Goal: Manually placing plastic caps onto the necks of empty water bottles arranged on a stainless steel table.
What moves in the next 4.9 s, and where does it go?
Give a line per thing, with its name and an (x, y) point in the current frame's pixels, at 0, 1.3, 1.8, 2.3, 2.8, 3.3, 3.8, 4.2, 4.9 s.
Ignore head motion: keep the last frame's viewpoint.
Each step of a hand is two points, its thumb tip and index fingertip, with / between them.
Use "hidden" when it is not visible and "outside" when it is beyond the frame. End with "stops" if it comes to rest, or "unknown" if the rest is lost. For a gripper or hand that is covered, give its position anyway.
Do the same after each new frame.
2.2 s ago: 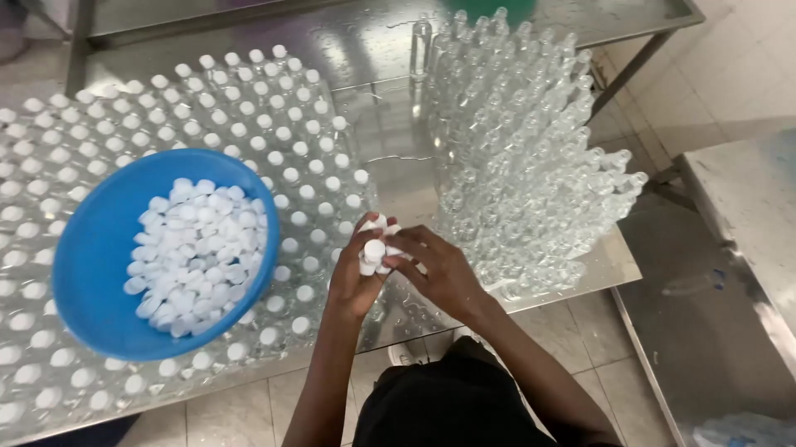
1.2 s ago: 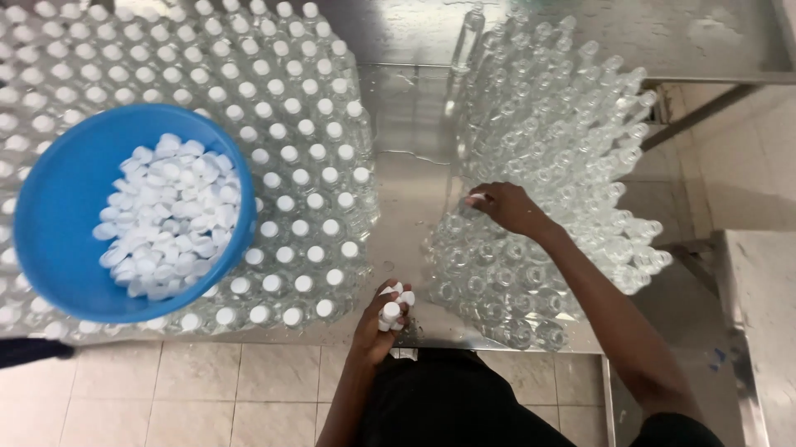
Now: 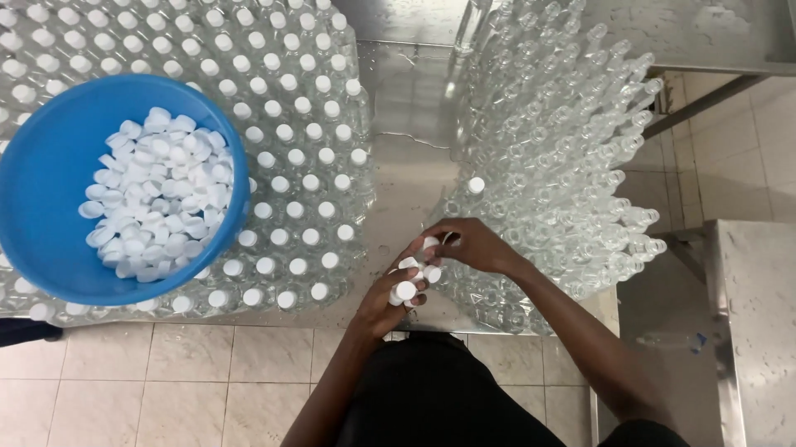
handful of white bottle caps: (412, 282) (395, 270) (389, 278) (392, 272) (396, 272) (397, 267) (399, 266) (398, 270) (407, 274)
white bottle cap: (430, 243) (448, 204) (452, 205) (447, 201) stops
left hand: (418, 268)/(424, 247) (400, 256)/(406, 236) (392, 263)/(399, 243) (396, 258)/(403, 239) (399, 257)/(406, 238) (399, 250)/(403, 235) (402, 243)/(402, 233) (401, 248)/(401, 237) (405, 251)/(412, 238)
right hand: (430, 254)/(424, 237) (444, 203)/(441, 198) (447, 199)/(453, 209) (446, 204)/(443, 198) (440, 202)/(436, 200) (438, 201)/(452, 183) (405, 270)/(409, 258) (496, 213)/(501, 197) (493, 200)/(491, 198)

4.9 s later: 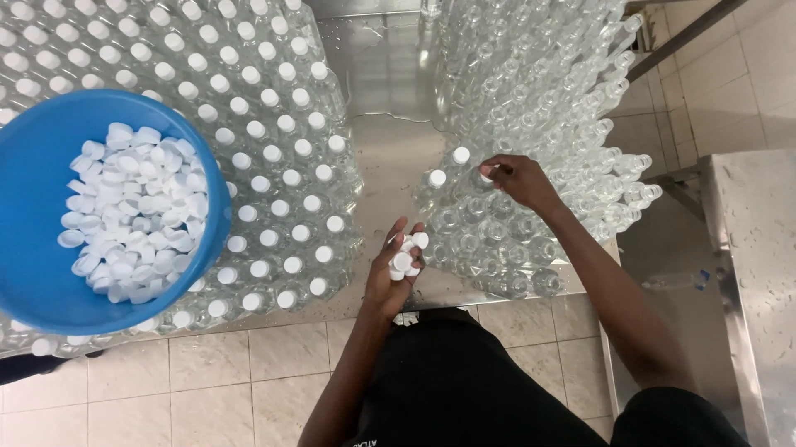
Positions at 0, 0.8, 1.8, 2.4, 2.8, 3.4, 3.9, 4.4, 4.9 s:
handful of white bottle caps: (405, 257) (394, 264) (396, 260) (399, 268) (389, 272) (408, 267) (413, 294) (399, 294) (417, 283)
white bottle cap: hidden hidden hidden hidden hidden hidden (423, 264) (440, 252) (438, 249)
left hand: (400, 235)/(405, 220) (395, 245)/(398, 226) (389, 236)/(400, 225) (395, 246)/(404, 238) (386, 250)/(395, 241) (404, 242)/(428, 233) (416, 254)/(439, 277) (408, 268)/(417, 256) (426, 262)/(426, 243)
right hand: (483, 169)/(481, 166) (439, 218)/(448, 208) (430, 246)/(422, 224) (472, 228)/(474, 207) (474, 214)/(476, 197) (467, 204)/(468, 199) (419, 281)/(415, 258) (438, 251)/(438, 245) (434, 248)/(437, 243)

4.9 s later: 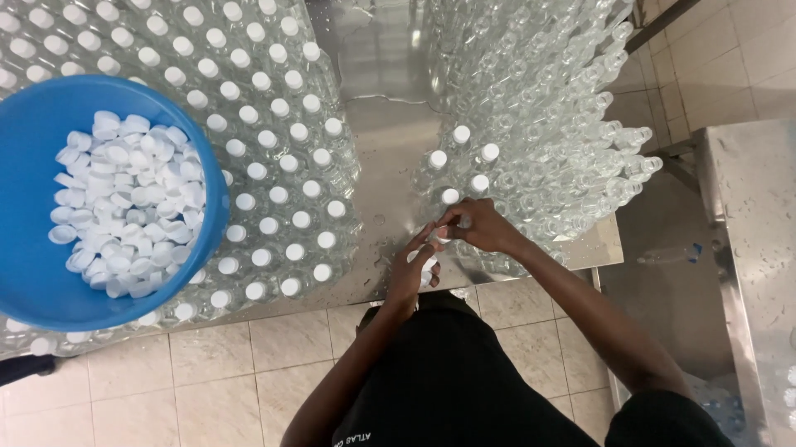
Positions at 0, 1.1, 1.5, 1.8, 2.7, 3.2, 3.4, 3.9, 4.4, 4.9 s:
handful of white bottle caps: (424, 267) (408, 273) (410, 272) (426, 269) (424, 272) (447, 269) (460, 269) (458, 269) (461, 258) (497, 253)
left hand: (433, 246)/(431, 226) (417, 257)/(424, 243) (412, 247)/(419, 247) (426, 238)/(434, 245) (430, 249)/(434, 242) (456, 237)/(463, 244) (473, 243)/(475, 248) (469, 241)/(477, 233) (446, 235)/(456, 228) (472, 211)/(489, 203)
right hand: (440, 231)/(442, 227) (468, 233)/(471, 215) (469, 227)/(469, 221) (469, 230)/(467, 211) (497, 210)/(496, 203) (497, 211)/(494, 202) (488, 265)/(479, 220) (504, 192)/(507, 175) (504, 181)/(504, 180) (496, 243)/(490, 226)

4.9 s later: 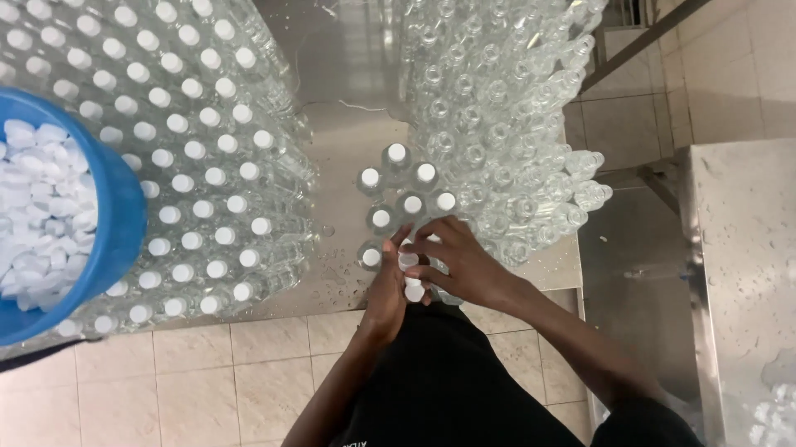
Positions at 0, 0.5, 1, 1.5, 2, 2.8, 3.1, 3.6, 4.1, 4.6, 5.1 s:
handful of white bottle caps: (413, 283) (402, 315) (370, 307) (398, 291) (451, 289) (420, 295) (415, 295) (425, 290) hidden hidden hidden
white bottle cap: hidden (410, 295) (484, 193) stops
white bottle cap: hidden hidden hidden hidden (447, 258) (470, 222) (474, 217) (474, 221) (465, 230) stops
left hand: (385, 239)/(415, 228) (401, 283)/(425, 278) (373, 296)/(379, 259) (380, 264)/(401, 258) (437, 256)/(466, 253) (424, 299)/(426, 260) (418, 297)/(418, 265) (432, 289)/(428, 261) (478, 305)/(466, 247) (395, 291)/(379, 263) (163, 305)/(146, 284)
right hand: (409, 273)/(407, 254) (412, 293)/(399, 279) (479, 203)/(476, 182) (474, 192)/(471, 190) (469, 269)/(453, 235) (465, 228)/(457, 215) (469, 222)/(460, 215) (469, 218)/(463, 216) (475, 309)/(464, 286) (454, 259)/(455, 232) (460, 238)/(456, 231)

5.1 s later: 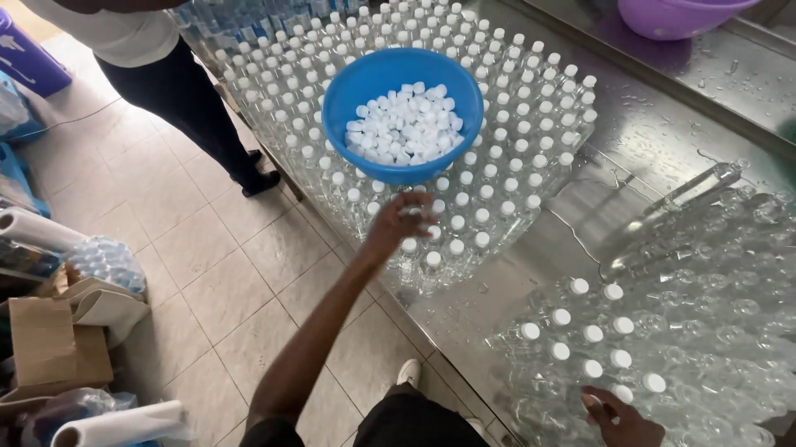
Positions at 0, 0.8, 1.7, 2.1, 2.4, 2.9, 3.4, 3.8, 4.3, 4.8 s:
handful of white bottle caps: hidden hidden (419, 77) (444, 79) (428, 77) (508, 222) (507, 308) (505, 304) (491, 307) (498, 313)
white bottle cap: hidden hidden hidden hidden hidden hidden (529, 313) (570, 348) (555, 383) (552, 383)
left hand: (427, 217)/(431, 199) (412, 140)/(402, 95) (419, 50)/(418, 58) (452, 80)/(453, 75) (426, 95)/(435, 84) (530, 195)/(531, 193) (523, 298)/(527, 291) (525, 290)/(526, 283) (508, 290)/(510, 285) (515, 296)/(518, 290)
right hand: (589, 395)/(584, 388) (586, 399)/(583, 390) (581, 421)/(591, 397) outside/(612, 423) outside/(607, 433) (604, 388)/(611, 363) (518, 318)/(530, 296) (560, 360)/(576, 345) (542, 390)/(554, 371) (548, 380)/(548, 378)

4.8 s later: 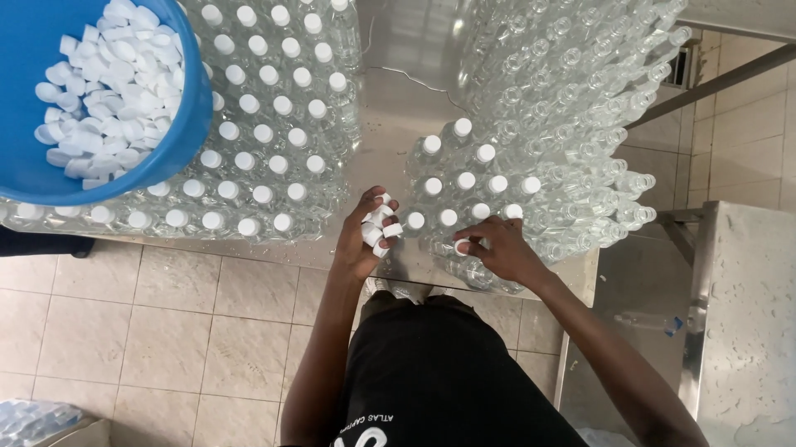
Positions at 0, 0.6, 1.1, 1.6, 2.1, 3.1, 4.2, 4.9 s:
handful of white bottle caps: (379, 227) (401, 242) (386, 241) (392, 240) (412, 245) (432, 252) (405, 247) (407, 252)
white bottle cap: hidden hidden hidden hidden hidden hidden (517, 265) (488, 273)
left hand: (382, 201)/(383, 191) (409, 216)/(406, 205) (395, 217)/(394, 205) (399, 218)/(398, 206) (416, 220)/(418, 211) (436, 225)/(442, 214) (408, 232)/(397, 206) (414, 247)/(413, 208)
right hand: (457, 246)/(458, 242) (405, 256)/(414, 215) (522, 252)/(525, 234) (524, 247)/(525, 231) (526, 252)/(514, 236) (524, 241)/(514, 234) (512, 278)/(515, 258) (490, 271)/(482, 263)

